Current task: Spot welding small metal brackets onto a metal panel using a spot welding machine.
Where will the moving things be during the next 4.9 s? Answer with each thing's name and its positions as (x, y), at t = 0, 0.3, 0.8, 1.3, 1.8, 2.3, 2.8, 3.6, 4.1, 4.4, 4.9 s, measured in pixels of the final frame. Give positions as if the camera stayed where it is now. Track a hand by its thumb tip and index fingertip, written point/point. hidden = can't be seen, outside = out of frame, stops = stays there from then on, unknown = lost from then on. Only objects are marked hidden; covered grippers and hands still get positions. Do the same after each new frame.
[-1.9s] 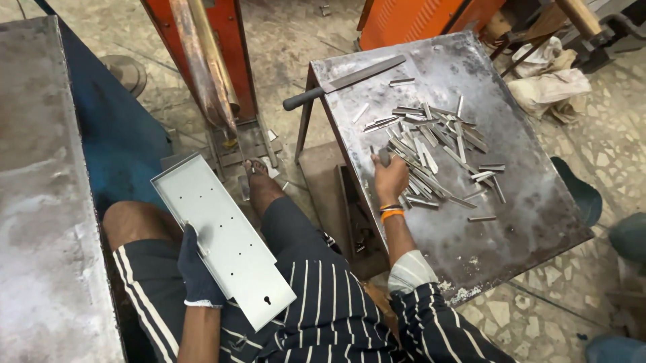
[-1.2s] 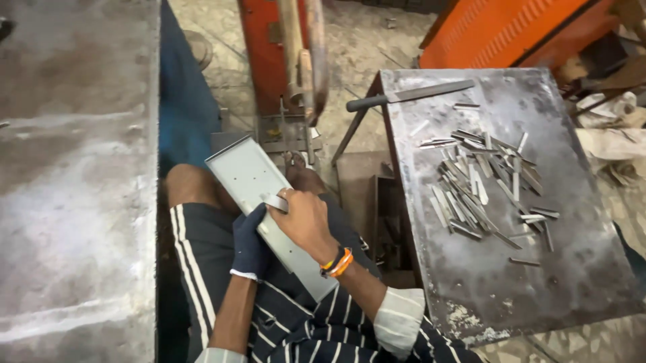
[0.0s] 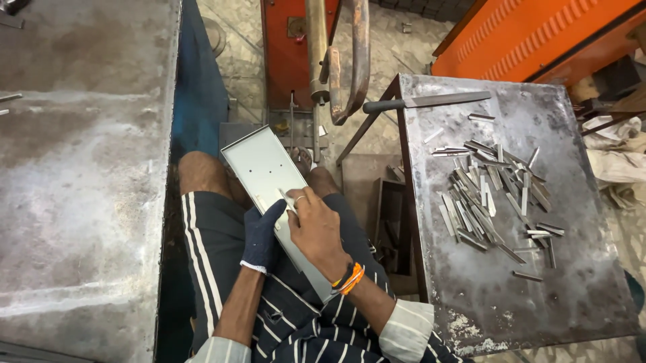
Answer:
grey perforated metal panel: (282, 212) (287, 213) (288, 209) (304, 174) (321, 166) (326, 171) (333, 171) (332, 160) (320, 131) (321, 130) (320, 147)
small metal bracket: (287, 200) (311, 191) (308, 183) (337, 148) (350, 136) (350, 144) (354, 136) (353, 129) (349, 117) (348, 117) (349, 125)
left hand: (280, 205)/(283, 200) (283, 206)/(286, 202) (285, 207)/(288, 201) (299, 194)/(295, 167) (311, 173)/(311, 152) (312, 179)/(313, 159) (318, 170)/(317, 149) (315, 161)/(314, 141) (307, 126)/(306, 108) (308, 128)/(306, 107) (308, 142)/(310, 122)
right hand: (292, 213)/(293, 196) (310, 196)/(322, 186) (310, 194)/(315, 185) (335, 166)/(341, 136) (347, 150)/(351, 126) (349, 155)/(351, 135) (354, 147)/(359, 128) (353, 150)/(359, 131) (351, 153)/(360, 145) (351, 155)/(358, 139) (352, 170)/(359, 136)

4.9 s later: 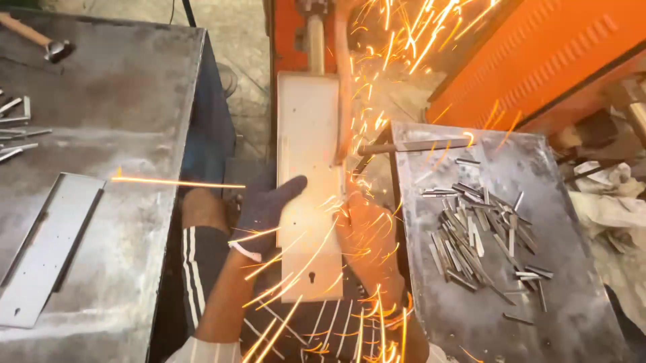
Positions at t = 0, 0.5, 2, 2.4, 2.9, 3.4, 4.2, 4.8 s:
grey perforated metal panel: (310, 187) (311, 188) outside outside stops
grey perforated metal panel: (48, 249) (48, 249) (48, 249) (54, 254) (140, 254) (120, 227) (296, 255) (267, 243)
small metal bracket: hidden hidden (185, 287) (181, 281) (178, 283) (229, 232) (393, 229) (444, 260)
left hand: (302, 181)/(304, 162) (298, 187)/(298, 167) (33, 359)/(0, 361) (135, 258)/(88, 253) (162, 250)/(159, 248) (103, 238)/(85, 214) (284, 241)/(293, 237) (242, 227)/(251, 219)
right hand: (342, 207)/(349, 176) (332, 189)/(347, 187) (191, 289)/(194, 292) (187, 285)/(192, 288) (186, 286)/(187, 288) (235, 236)/(231, 236) (380, 227)/(385, 233) (438, 259)/(449, 261)

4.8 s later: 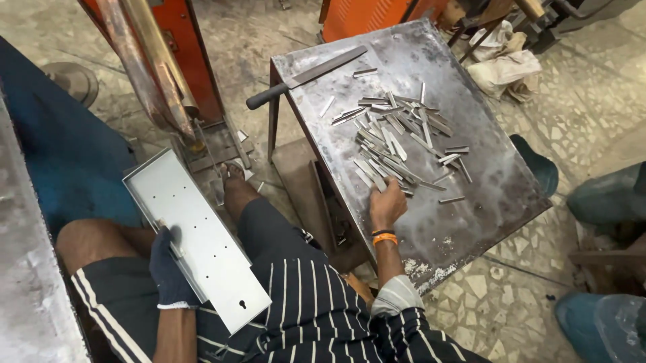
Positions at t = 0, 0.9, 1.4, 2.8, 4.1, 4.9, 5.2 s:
grey perforated metal panel: (197, 242) (204, 241) (210, 240) (203, 231) (176, 208) (178, 197) (160, 176)
small metal bracket: hidden (355, 141) (360, 153) (193, 224) (201, 158) (199, 147) (190, 134)
left hand: (163, 237)/(171, 225) (173, 236)/(179, 225) (176, 232)/(186, 221) (197, 227)/(200, 218) (179, 209)/(171, 181) (180, 195)/(173, 173) (156, 170)/(148, 146)
right hand: (374, 184)/(385, 181) (348, 144)/(361, 137) (353, 156)/(367, 150) (204, 230)/(199, 216) (205, 171)/(203, 145) (206, 168)/(207, 144) (211, 176)/(204, 137)

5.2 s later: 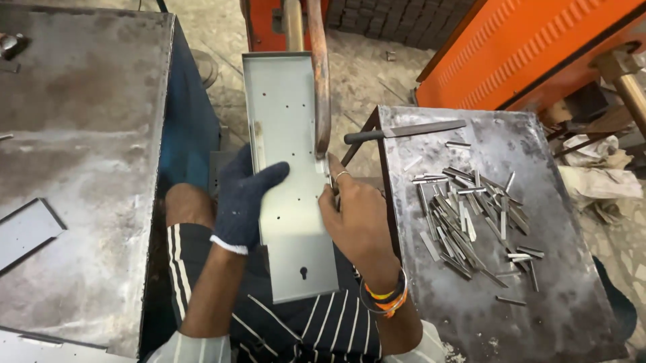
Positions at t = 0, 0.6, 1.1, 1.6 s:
grey perforated metal panel: (291, 176) (290, 176) (292, 183) (201, 232)
small metal bracket: (322, 149) (321, 149) (322, 166) (226, 200)
left hand: (284, 169)/(280, 147) (285, 162)/(282, 139) (282, 177)/(279, 151) (194, 234)/(179, 214)
right hand: (326, 190)/(330, 155) (325, 188)/(330, 163) (324, 203)/(332, 185) (230, 226)/(250, 231)

